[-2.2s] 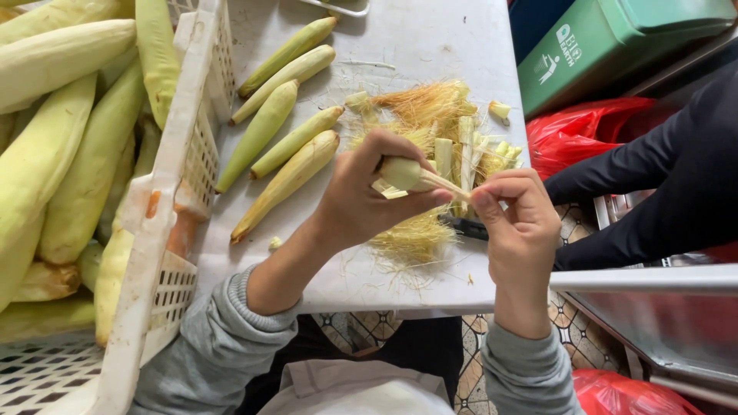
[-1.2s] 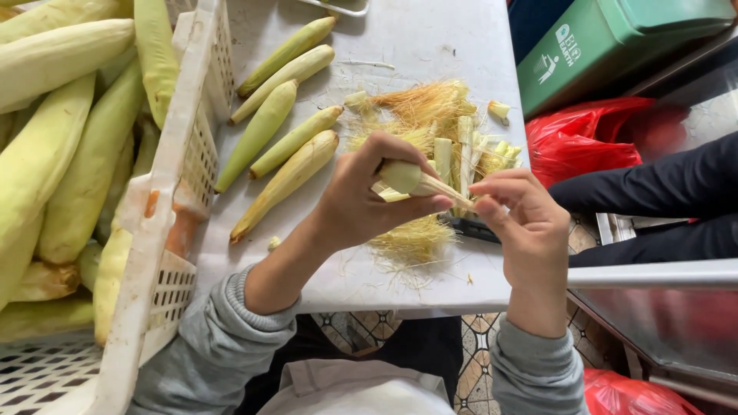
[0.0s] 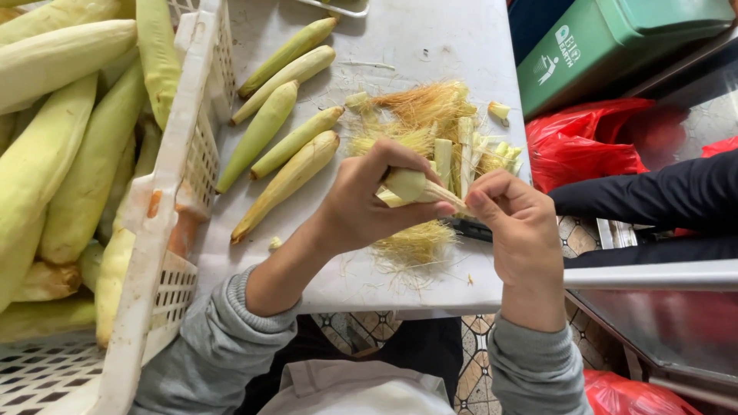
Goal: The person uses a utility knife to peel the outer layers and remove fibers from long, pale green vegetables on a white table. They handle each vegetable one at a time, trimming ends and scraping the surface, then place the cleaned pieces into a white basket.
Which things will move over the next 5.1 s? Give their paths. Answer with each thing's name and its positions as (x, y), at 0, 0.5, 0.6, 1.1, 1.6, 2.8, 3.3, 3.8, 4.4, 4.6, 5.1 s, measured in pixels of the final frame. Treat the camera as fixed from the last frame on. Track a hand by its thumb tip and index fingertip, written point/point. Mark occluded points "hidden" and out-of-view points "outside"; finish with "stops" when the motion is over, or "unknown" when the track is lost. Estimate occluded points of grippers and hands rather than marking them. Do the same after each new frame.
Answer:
peeled baby corn cob: (428, 191) (421, 184) (422, 186) (420, 187) (430, 208) (410, 170) (410, 158) (412, 162) (419, 169) stops
left hand: (448, 210)/(430, 175) (445, 202)/(422, 163) (446, 204)/(424, 166) (445, 206)/(424, 167) (450, 232)/(435, 182) (426, 182)/(385, 149) (419, 166)/(374, 140) (420, 172)/(373, 143) (429, 178)/(382, 148) stops
right hand: (469, 194)/(470, 203) (469, 201)/(472, 203) (472, 201)/(476, 204) (467, 202)/(463, 206) (472, 234)/(481, 248) (485, 217)/(497, 219) (431, 194)/(432, 181) (439, 190)/(436, 192) (447, 192)/(442, 183) (443, 190)/(441, 193) (457, 195)/(451, 189)

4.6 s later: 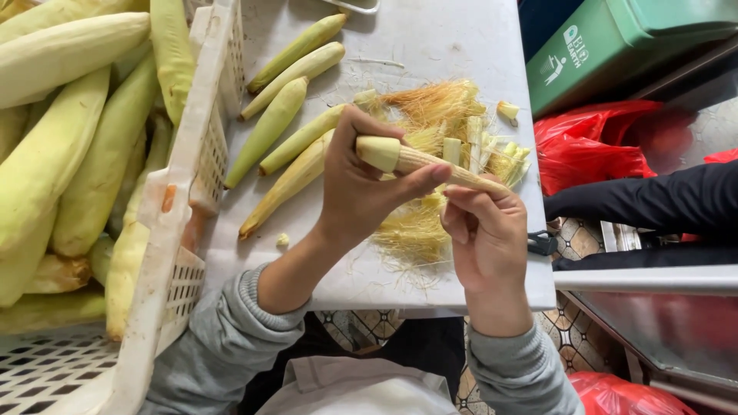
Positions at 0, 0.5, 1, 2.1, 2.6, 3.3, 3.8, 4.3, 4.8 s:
peeled baby corn cob: (429, 165) (429, 165) (434, 173) (436, 191) (439, 200) (437, 197) (438, 196) (417, 162) (405, 143)
left hand: (441, 175)/(395, 144) (442, 176)/(395, 144) (447, 184)/(401, 151) (453, 217)/(432, 166) (455, 225)/(443, 178) (455, 223)/(438, 174) (457, 222)/(436, 177) (436, 180)/(383, 144) (414, 142)/(367, 134)
right hand: (454, 189)/(452, 192) (469, 194)/(462, 188) (478, 198)/(477, 198) (478, 194)/(478, 189) (486, 197)/(484, 196) (486, 196)/(489, 197) (482, 200)/(474, 197) (448, 185)/(462, 173) (581, 154)/(550, 179)

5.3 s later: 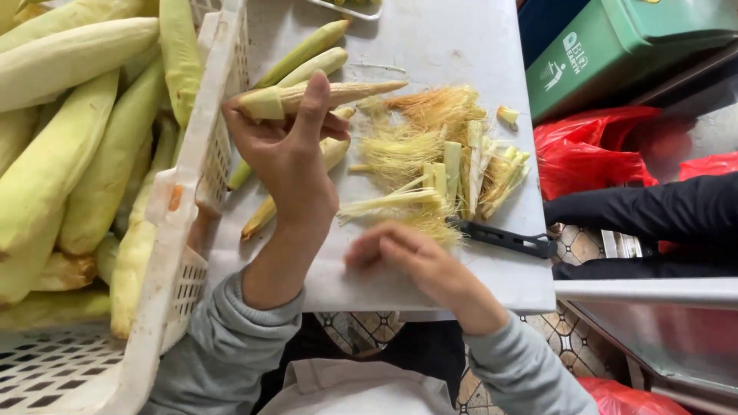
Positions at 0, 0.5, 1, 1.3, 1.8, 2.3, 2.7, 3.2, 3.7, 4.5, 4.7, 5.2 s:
peeled baby corn cob: (321, 96) (328, 99) (326, 100) (320, 97) (322, 98) (331, 100) (334, 99) (355, 110) (417, 160) (428, 170) (433, 182) (431, 170)
black utility knife: (505, 239) (473, 230) (578, 241) (445, 295) (390, 277) (406, 278) (380, 285) (430, 262) (504, 213) (487, 252) (481, 262) (586, 232)
left hand: (319, 80)/(275, 105) (327, 85)/(283, 104) (327, 86)/(281, 99) (321, 84)/(276, 100) (327, 85)/(284, 98) (340, 88)/(289, 102) (342, 85)/(290, 104) (363, 107)/(313, 102) (434, 173)/(397, 137) (435, 159)/(397, 151) (438, 164)/(410, 163) (432, 180)/(409, 150)
right hand: (381, 248)/(355, 249) (471, 221)/(469, 206) (577, 272)/(566, 261) (433, 299)/(446, 324) (377, 261)/(381, 280) (397, 245)/(403, 274) (367, 250)/(375, 285) (423, 235)/(426, 269) (450, 192)/(460, 181) (458, 193)/(467, 187) (452, 200)/(445, 203) (553, 198)/(531, 218)

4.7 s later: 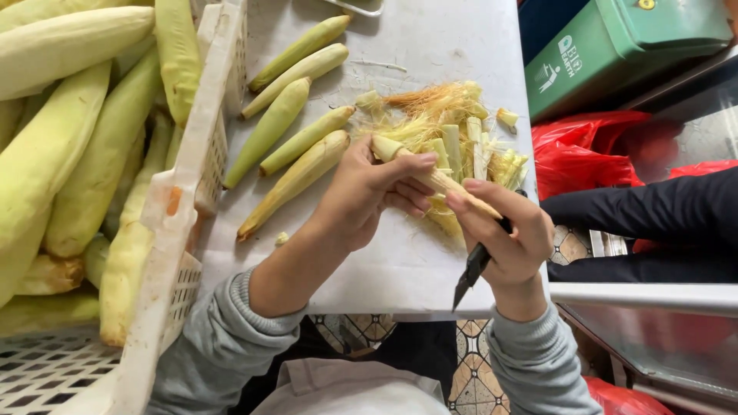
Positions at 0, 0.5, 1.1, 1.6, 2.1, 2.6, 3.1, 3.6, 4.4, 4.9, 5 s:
peeled baby corn cob: (431, 176) (431, 164) (438, 185) (439, 177) (435, 164) (433, 162) (435, 167) (436, 170) (425, 155) stops
black utility knife: (480, 256) (584, 229) (558, 226) (574, 205) (562, 252) (553, 251) (569, 239) (554, 215) (573, 196) (554, 214) (556, 215)
left hand: (437, 158)/(408, 157) (432, 173)/(408, 143) (450, 205)/(432, 159) (448, 198)/(427, 147) (442, 176)/(407, 142) (441, 174)/(405, 141) (442, 182)/(408, 146) (450, 188)/(415, 153) (433, 157)/(387, 140) (430, 154)/(409, 134) (435, 163)/(406, 141)
right hand: (450, 194)/(443, 197) (552, 194)/(529, 214) (484, 204)/(496, 191) (526, 174)/(525, 183) (513, 200)/(521, 201) (513, 211)/(523, 200) (525, 203)/(527, 204) (504, 186)/(506, 194) (535, 174)/(527, 193) (500, 187)/(495, 191) (498, 183)/(497, 182)

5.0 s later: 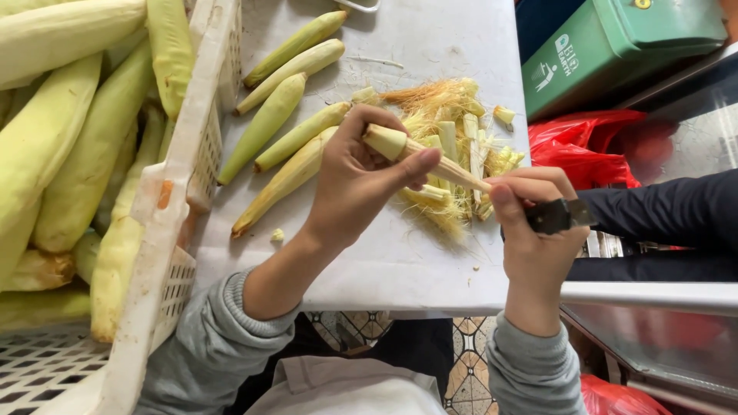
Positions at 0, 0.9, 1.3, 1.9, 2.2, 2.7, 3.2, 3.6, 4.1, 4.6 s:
peeled baby corn cob: (427, 157) (421, 160) (424, 164) (393, 256) (318, 308) (290, 261) (303, 264) (308, 260) (314, 259) (319, 256)
black utility knife: (553, 216) (519, 225) (513, 223) (429, 270) (446, 216) (443, 277) (393, 275) (390, 271) (389, 266) (387, 262)
left hand: (433, 163)/(404, 141) (436, 167)/(400, 151) (437, 172)/(403, 154) (409, 269)/(354, 231) (341, 313)/(333, 217) (340, 251)/(330, 245) (354, 254)/(357, 240) (358, 247)/(360, 238) (362, 245)/(364, 235) (367, 247)/(368, 234)
right hand: (496, 183)/(495, 182) (469, 186)/(476, 180) (482, 184)/(488, 186) (408, 231)/(375, 223) (456, 178)/(435, 204) (433, 278)/(421, 242) (387, 295)/(388, 242) (390, 299)/(389, 246) (391, 295)/(392, 244) (395, 295)/(393, 247)

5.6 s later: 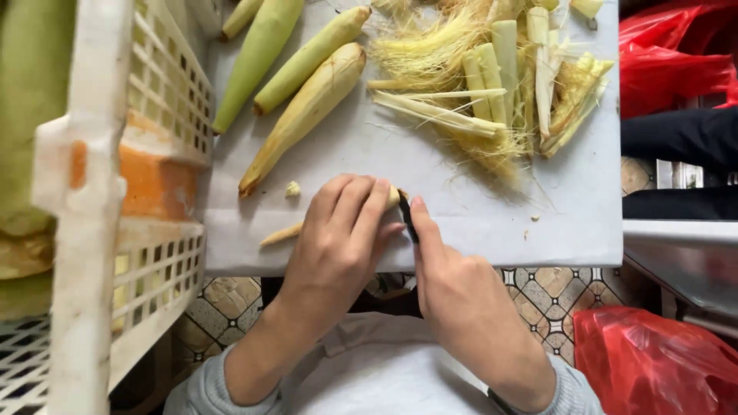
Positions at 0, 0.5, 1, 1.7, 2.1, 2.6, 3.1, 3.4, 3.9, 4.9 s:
peeled baby corn cob: (332, 217) (330, 212) (350, 243) (450, 160) (468, 166) (497, 133) outside outside outside hidden
black utility knife: (409, 222) (452, 224) (465, 208) (574, 331) (627, 374) (605, 309) (530, 200) (501, 247) (517, 266) (519, 279)
left hand: (402, 221)/(384, 182) (368, 213)/(382, 188) (327, 188)/(357, 161) (468, 129)/(361, 43) (505, 99)/(373, 74) (550, 66)/(404, 68) outside outside outside (404, 8)/outside
right hand: (419, 256)/(415, 199) (446, 243)/(455, 182) (445, 165)/(399, 168) (473, 228)/(547, 296) (552, 228)/(598, 325) (586, 189)/(610, 255) (505, 183)/(510, 196) (471, 250)/(458, 254) (493, 282)/(474, 285) (494, 286)/(477, 293)

